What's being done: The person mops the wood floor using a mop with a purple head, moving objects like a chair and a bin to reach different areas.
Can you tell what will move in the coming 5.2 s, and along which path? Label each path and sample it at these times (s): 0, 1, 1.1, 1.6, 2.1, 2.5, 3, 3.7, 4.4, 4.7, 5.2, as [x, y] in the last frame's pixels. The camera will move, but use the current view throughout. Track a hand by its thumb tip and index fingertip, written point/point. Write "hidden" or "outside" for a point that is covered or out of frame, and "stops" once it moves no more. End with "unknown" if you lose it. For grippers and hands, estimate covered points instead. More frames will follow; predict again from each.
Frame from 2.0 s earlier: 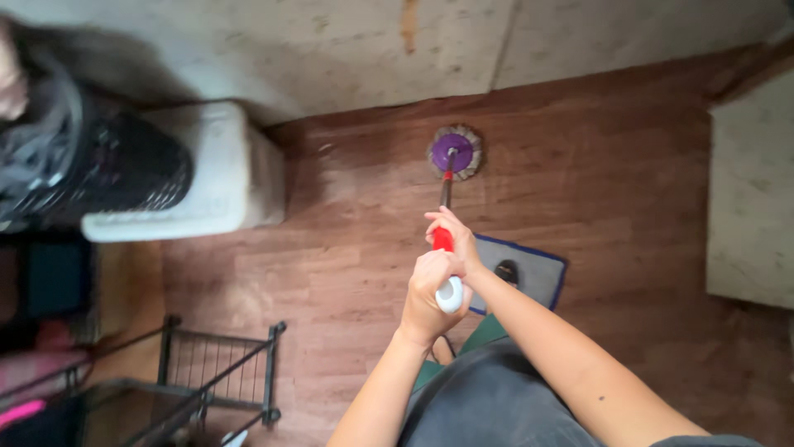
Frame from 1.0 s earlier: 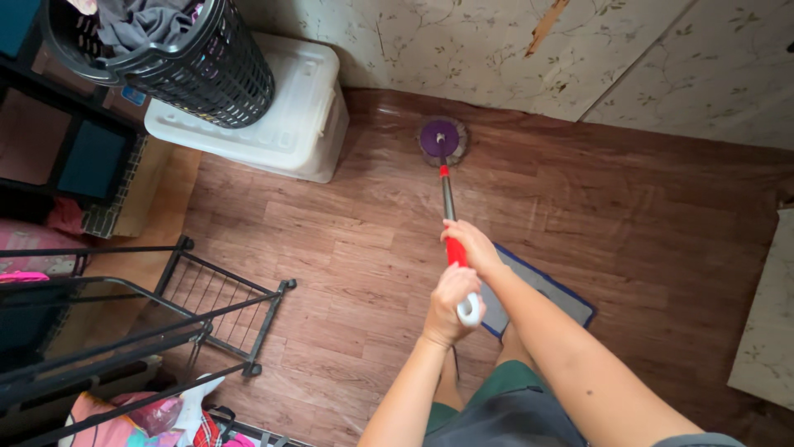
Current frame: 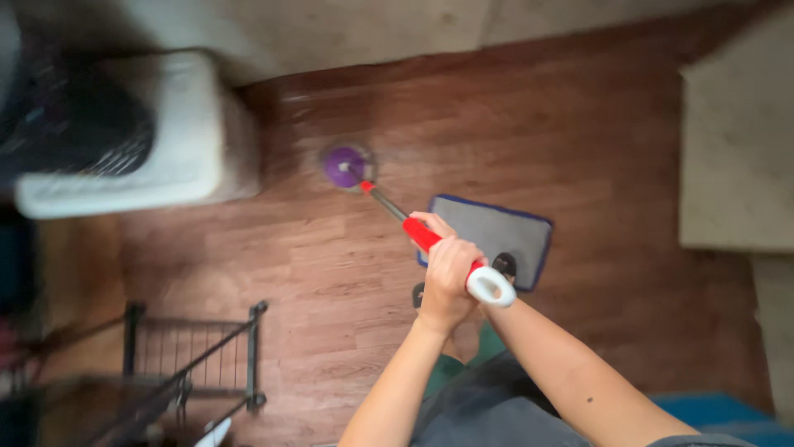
mop with purple head and red handle: [391, 207] [516, 202] [517, 201] [515, 205] [473, 187] [442, 187] [485, 109] [508, 204] [612, 341] [482, 335] [520, 386]
gray floor mat with blue trim: [486, 241] [486, 241] [486, 241] [488, 240] [497, 241] [504, 200] [477, 123] [468, 114] stops
left hand: [484, 268]/[475, 259] [585, 235]/[588, 226] [583, 232]/[585, 223] [581, 233]/[585, 229] [540, 224]/[538, 215] [516, 214]/[502, 213] [556, 110]/[543, 107] [642, 198]/[636, 201] outside [600, 323]/[598, 328] [645, 355]/[643, 374]
right hand: [421, 243]/[419, 227] [551, 250]/[554, 244] [548, 246]/[550, 241] [562, 241]/[559, 235] [519, 235]/[513, 234] [526, 181]/[526, 175] [538, 68]/[534, 59] [506, 199]/[500, 219] [584, 319]/[591, 317] [495, 306]/[503, 315] [536, 355]/[549, 361]

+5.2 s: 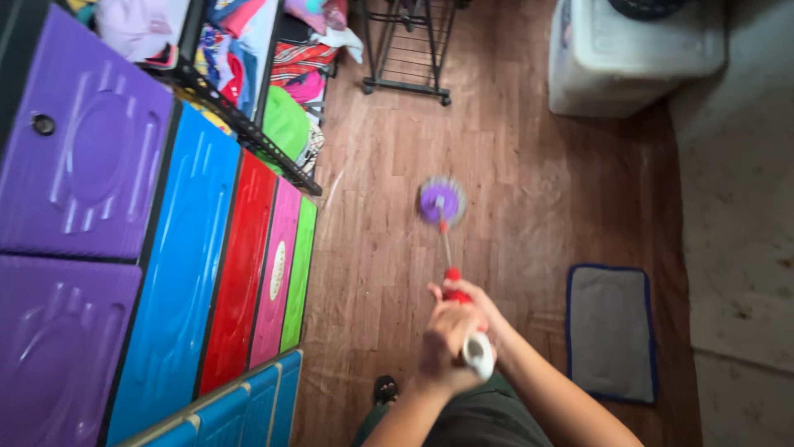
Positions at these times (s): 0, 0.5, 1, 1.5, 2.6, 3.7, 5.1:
mop with purple head and red handle: [448, 250] [421, 229] [392, 250] [346, 379] [321, 182] [297, 208] outside
left hand: [487, 339]/[477, 329] [482, 293]/[471, 293] [422, 311]/[413, 309] outside [333, 257]/[327, 242] [310, 294]/[298, 272] outside
right hand: [447, 282]/[441, 292] [438, 264]/[443, 273] [408, 268]/[399, 281] [359, 386]/[363, 390] [379, 259]/[377, 255] [375, 256]/[370, 253] [308, 439]/[310, 445]

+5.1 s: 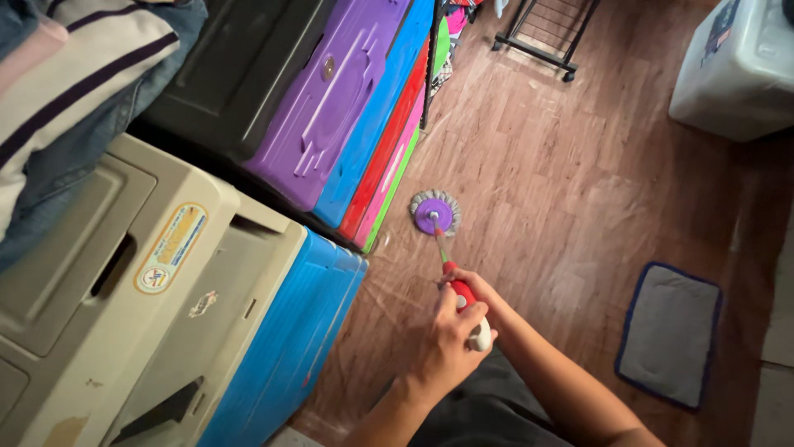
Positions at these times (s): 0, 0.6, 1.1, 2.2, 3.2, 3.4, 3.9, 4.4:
mop with purple head and red handle: [443, 250] [440, 200] [411, 261] [446, 250] [552, 162] [579, 115] [658, 143] [642, 121]
left hand: [495, 339]/[481, 315] [464, 289]/[458, 274] [441, 350]/[432, 344] [456, 338]/[453, 330] [575, 228]/[577, 212] [608, 171]/[610, 151] [719, 210]/[722, 188] [661, 166]/[660, 147]
right hand: [448, 277]/[446, 285] [433, 236]/[434, 235] [411, 300]/[414, 296] [436, 281]/[436, 281] [522, 203]/[524, 197] [552, 152]/[550, 158] [624, 190]/[622, 196] [595, 155]/[591, 160]

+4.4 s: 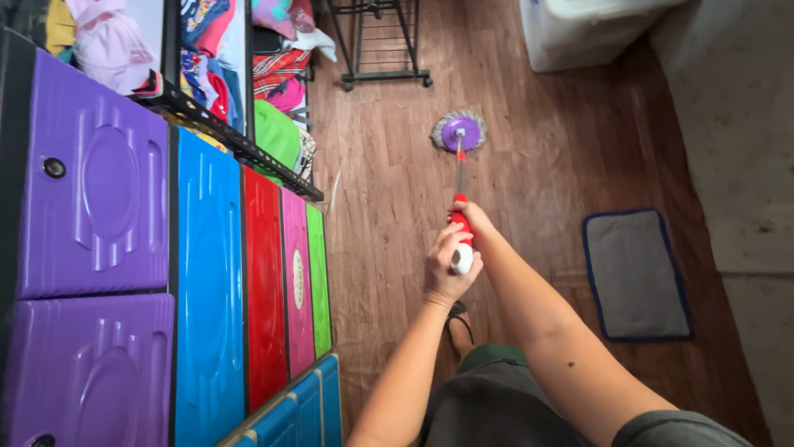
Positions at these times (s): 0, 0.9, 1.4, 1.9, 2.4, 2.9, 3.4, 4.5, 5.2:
mop with purple head and red handle: [460, 179] [508, 402] [594, 259] [566, 307] [419, 312] [404, 425] [330, 377] [526, 403] outside
left hand: [478, 252]/[468, 235] outside [610, 364]/[612, 347] [623, 435]/[611, 406] [496, 394]/[480, 383] outside outside outside outside
right hand: [451, 205]/[451, 209] [492, 400]/[494, 405] [567, 270]/[561, 276] [537, 336]/[533, 340] [429, 330]/[425, 318] [424, 420]/[431, 419] [350, 384]/[349, 368] [504, 383]/[503, 392] outside

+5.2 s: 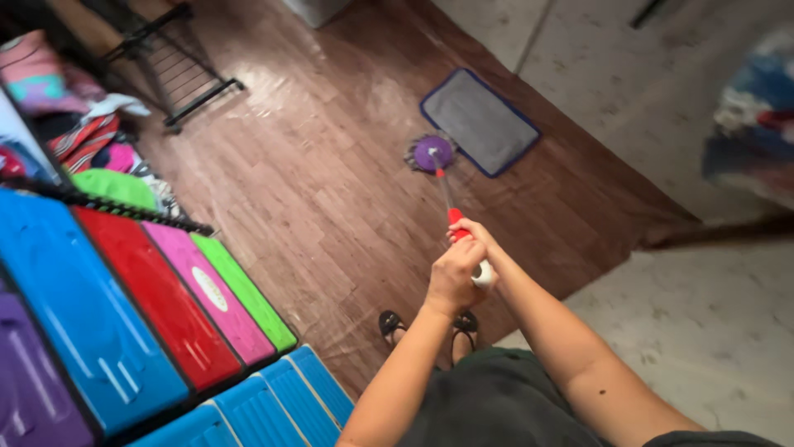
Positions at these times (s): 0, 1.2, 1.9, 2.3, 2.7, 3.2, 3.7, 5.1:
mop with purple head and red handle: [448, 194] [567, 438] outside [490, 414] [461, 346] [527, 268] [556, 275] [548, 357]
door with floral wallpaper: [689, 329] outside [756, 325] [688, 210] [638, 187] stops
left hand: [493, 271]/[484, 256] outside outside [525, 418]/[511, 405] [496, 360]/[490, 340] [571, 275]/[563, 264] [691, 271]/[682, 276] [727, 384]/[714, 393]
right hand: [452, 222]/[451, 229] outside [534, 394]/[589, 402] [493, 311]/[536, 285] [459, 260]/[444, 260] [482, 245]/[473, 240] [557, 271]/[550, 277] [510, 318]/[499, 317]

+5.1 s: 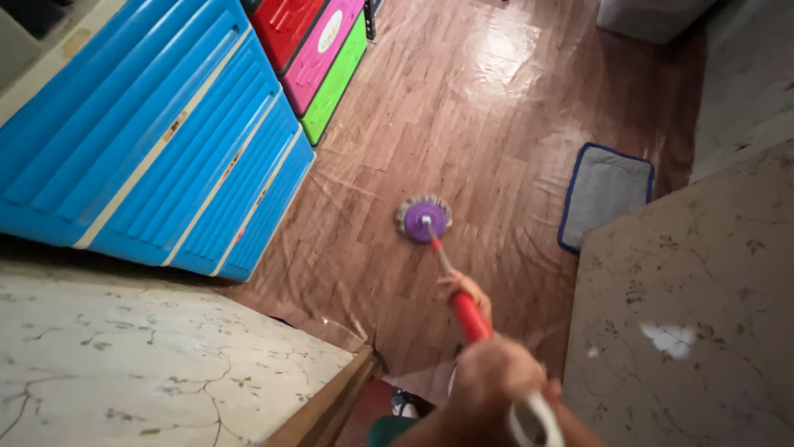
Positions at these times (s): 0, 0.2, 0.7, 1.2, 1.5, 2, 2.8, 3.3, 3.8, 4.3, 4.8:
mop with purple head and red handle: [445, 263] [446, 251] [439, 216] [400, 324] [373, 250] [401, 378] [384, 424] [414, 423] [505, 267] [536, 394] [531, 305]
left hand: [561, 375]/[539, 364] [552, 398]/[532, 388] [496, 299]/[493, 296] outside [432, 348]/[427, 342] outside outside outside [535, 376]/[534, 369] outside outside/[556, 446]
right hand: [452, 255]/[445, 248] [453, 271]/[448, 261] [470, 302]/[483, 279] [425, 343]/[420, 330] [422, 337]/[428, 308] [445, 393]/[445, 374] [416, 422]/[418, 419] [440, 436]/[432, 431] [504, 310]/[493, 296] [486, 382]/[488, 358] [510, 320]/[502, 323]

